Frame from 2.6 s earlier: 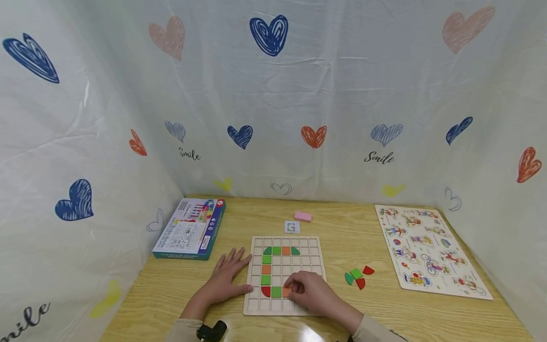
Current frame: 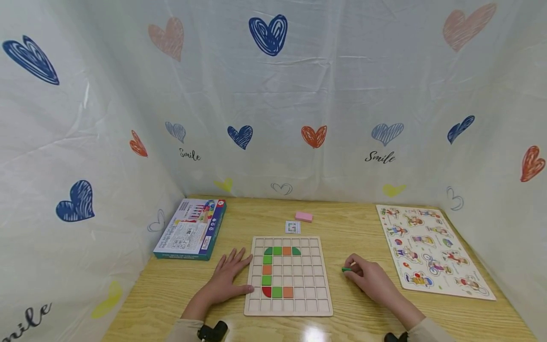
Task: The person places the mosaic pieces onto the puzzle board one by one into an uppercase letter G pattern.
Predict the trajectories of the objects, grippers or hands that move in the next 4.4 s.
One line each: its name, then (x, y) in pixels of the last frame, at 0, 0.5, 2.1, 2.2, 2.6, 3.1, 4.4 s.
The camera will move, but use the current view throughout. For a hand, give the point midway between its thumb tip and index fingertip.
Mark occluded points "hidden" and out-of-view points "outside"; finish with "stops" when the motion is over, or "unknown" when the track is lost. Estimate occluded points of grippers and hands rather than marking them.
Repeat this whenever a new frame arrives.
dark green quarter-circle mosaic piece: (346, 270) (333, 271) (297, 292) stops
right hand: (343, 275) (330, 273) (295, 296) (295, 296) (296, 295) (317, 283) (356, 276)

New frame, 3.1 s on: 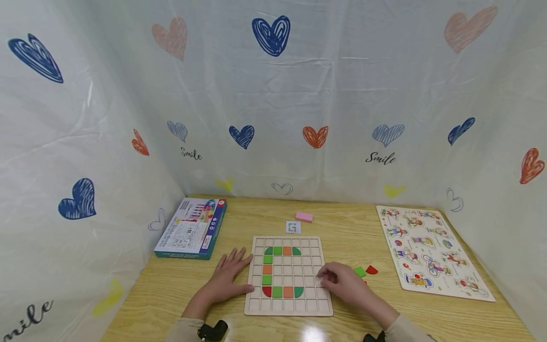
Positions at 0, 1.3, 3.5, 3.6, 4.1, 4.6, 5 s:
light green square mosaic piece: (360, 272) (358, 272) (297, 280) stops
right hand: (317, 283) (356, 276) (295, 282) (295, 282) (294, 284) (297, 280) (313, 275)

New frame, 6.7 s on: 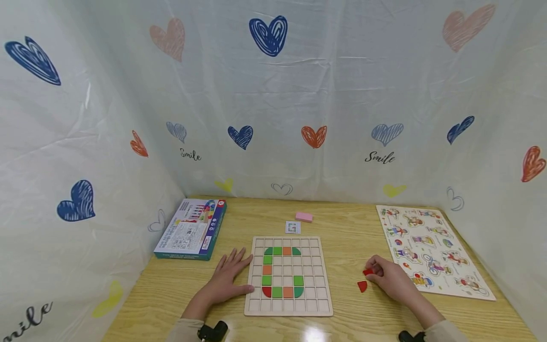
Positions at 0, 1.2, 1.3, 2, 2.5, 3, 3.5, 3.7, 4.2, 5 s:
red quarter-circle mosaic piece: (368, 272) (355, 263) (352, 263) (325, 263) (301, 268) (297, 269) stops
right hand: (365, 277) (350, 265) (347, 265) (322, 264) (299, 267) (293, 272) (293, 274) (293, 274) (302, 269) (343, 273)

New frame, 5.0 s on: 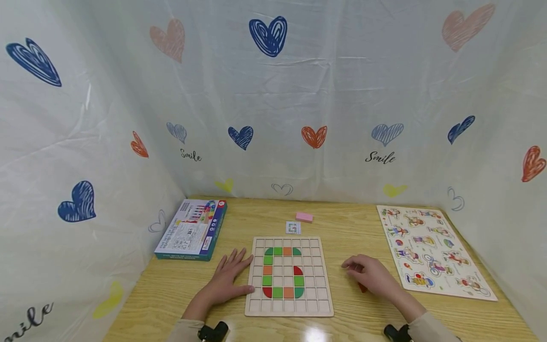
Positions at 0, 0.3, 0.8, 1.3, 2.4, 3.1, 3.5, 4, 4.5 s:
red quarter-circle mosaic piece: (362, 288) (362, 288) (362, 283) (356, 278) (319, 268) (291, 269) (288, 269) stops
right hand: (343, 273) (354, 280) (357, 289) (355, 283) (317, 269) (287, 271) (284, 272) stops

